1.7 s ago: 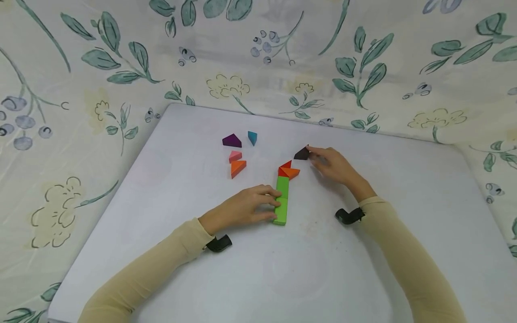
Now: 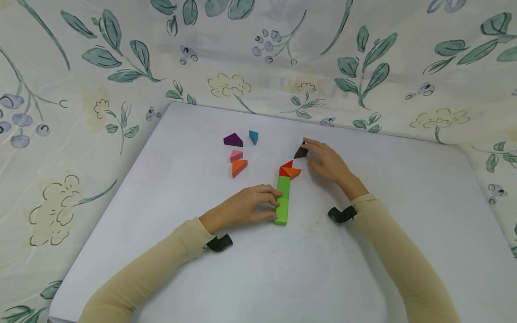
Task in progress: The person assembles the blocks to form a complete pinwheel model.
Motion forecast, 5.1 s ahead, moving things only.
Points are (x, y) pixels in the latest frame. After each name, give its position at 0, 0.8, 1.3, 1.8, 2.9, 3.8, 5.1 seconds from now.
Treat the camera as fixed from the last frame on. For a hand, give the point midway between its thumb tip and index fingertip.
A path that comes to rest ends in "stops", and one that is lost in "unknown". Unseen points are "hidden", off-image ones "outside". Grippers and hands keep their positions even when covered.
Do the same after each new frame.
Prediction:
dark brown triangular block: (301, 152) (297, 153) (290, 155) (288, 157) stops
right hand: (300, 153) (297, 157) (293, 156) (292, 157) stops

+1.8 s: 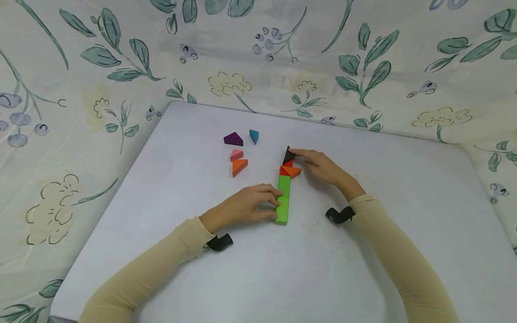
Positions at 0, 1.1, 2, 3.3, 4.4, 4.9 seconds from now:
right hand: (292, 157) (291, 159) (291, 158) (290, 159) (297, 174) (293, 184)

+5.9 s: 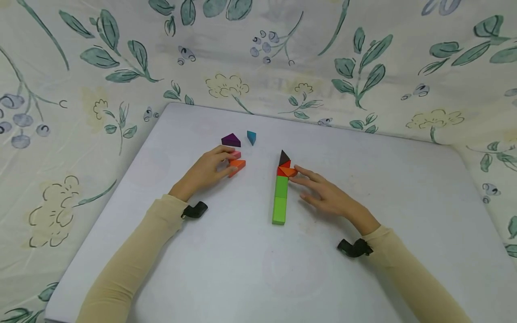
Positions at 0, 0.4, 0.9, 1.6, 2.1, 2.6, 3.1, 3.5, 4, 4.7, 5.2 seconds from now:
pink triangular block: (237, 155) (237, 155) (235, 155) (253, 158) (260, 158) (272, 160) stops
left hand: (231, 164) (231, 165) (229, 157) (247, 155) (255, 156) (267, 158) (270, 158) (270, 158) (267, 151) (237, 160) (233, 164)
right hand: (290, 189) (282, 214) (280, 220) stops

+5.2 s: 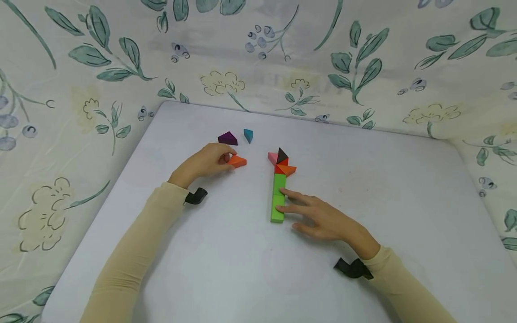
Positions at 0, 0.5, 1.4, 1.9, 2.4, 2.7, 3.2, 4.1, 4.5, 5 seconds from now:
orange triangular block: (237, 161) (239, 161) (245, 159) (252, 160) (261, 160) (264, 160) stops
left hand: (230, 163) (230, 159) (234, 159) (239, 161) (249, 161) (252, 160) stops

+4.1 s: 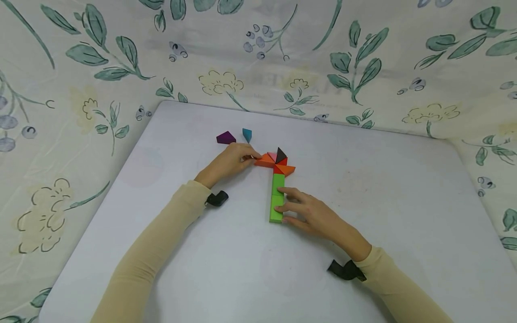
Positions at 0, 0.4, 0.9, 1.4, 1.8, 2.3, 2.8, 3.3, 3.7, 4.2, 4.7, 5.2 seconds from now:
blue triangular block: (247, 135) (247, 135) (247, 135) (247, 135) (247, 135) (247, 135) (247, 135) (248, 135) (247, 136) (245, 148) (243, 157) (242, 164)

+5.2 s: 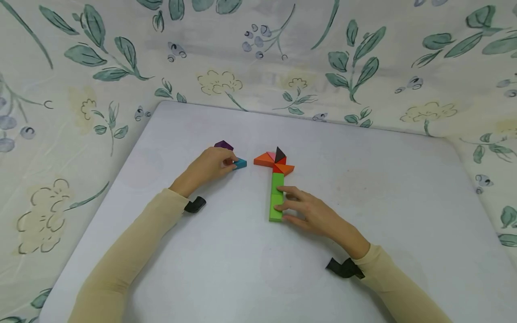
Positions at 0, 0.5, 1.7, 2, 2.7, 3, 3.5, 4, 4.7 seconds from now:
blue triangular block: (241, 163) (243, 167) (268, 168) stops
left hand: (232, 166) (234, 171) (259, 173) stops

